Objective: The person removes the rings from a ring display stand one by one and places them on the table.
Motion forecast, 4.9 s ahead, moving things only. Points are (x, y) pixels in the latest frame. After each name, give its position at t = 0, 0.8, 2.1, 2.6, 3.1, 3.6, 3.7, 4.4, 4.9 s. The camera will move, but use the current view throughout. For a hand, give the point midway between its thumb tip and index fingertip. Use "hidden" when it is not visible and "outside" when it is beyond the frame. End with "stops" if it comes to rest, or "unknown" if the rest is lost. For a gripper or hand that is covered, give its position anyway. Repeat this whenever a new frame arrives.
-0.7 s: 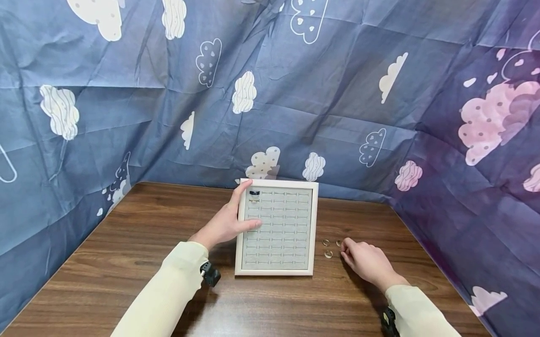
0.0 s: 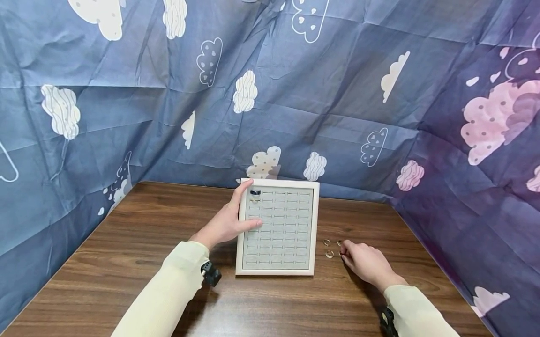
right hand: (351, 256) (340, 227) (292, 211) (277, 205) (266, 203) (264, 202) (264, 202) (266, 201) (273, 204)

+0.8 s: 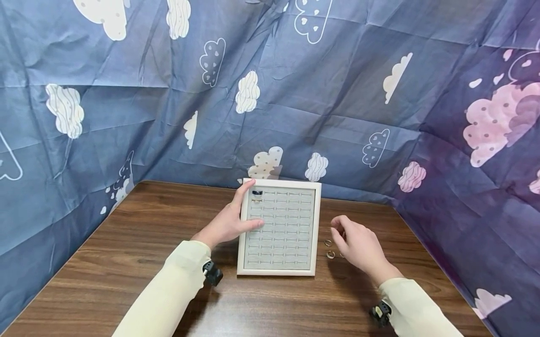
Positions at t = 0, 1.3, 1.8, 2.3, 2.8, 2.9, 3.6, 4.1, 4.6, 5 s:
delicate ring with small ornament: (256, 201) (256, 201) (256, 201) (256, 201) (257, 202) (257, 202) (257, 201) (264, 203) (282, 207) (300, 210)
right hand: (342, 228) (293, 211) (279, 205) (268, 204) (266, 202) (266, 202) (268, 202) (275, 204) (293, 208) (311, 211)

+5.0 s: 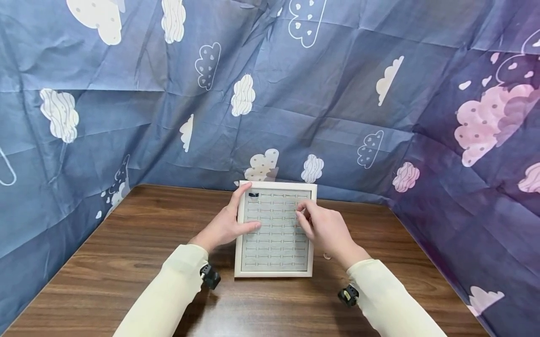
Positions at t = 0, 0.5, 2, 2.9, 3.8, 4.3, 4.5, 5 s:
delicate ring with small ornament: (296, 212) (315, 215) (333, 254) (329, 268) stops
right hand: (307, 212) (328, 216) (344, 254) (340, 269) (337, 242) (324, 224) (317, 219) (292, 210)

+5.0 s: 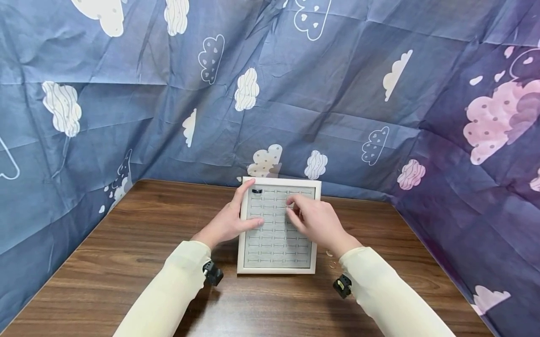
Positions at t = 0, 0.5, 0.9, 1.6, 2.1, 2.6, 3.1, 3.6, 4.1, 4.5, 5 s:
wide black ring: (257, 191) (257, 191) (257, 191) (257, 191) (257, 191) (262, 191) (274, 195) (302, 202) (325, 209) (341, 216) (352, 228)
right hand: (296, 207) (275, 196) (266, 192) (267, 192) (268, 192) (272, 192) (282, 197) (311, 203) (335, 210) (352, 218) (363, 230)

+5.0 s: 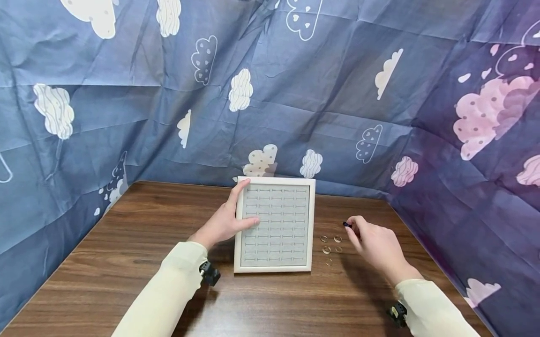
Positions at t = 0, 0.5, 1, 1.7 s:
wide black ring: (347, 225) (345, 244) (341, 256) (341, 261)
right hand: (357, 227) (356, 245) (353, 258) (351, 264)

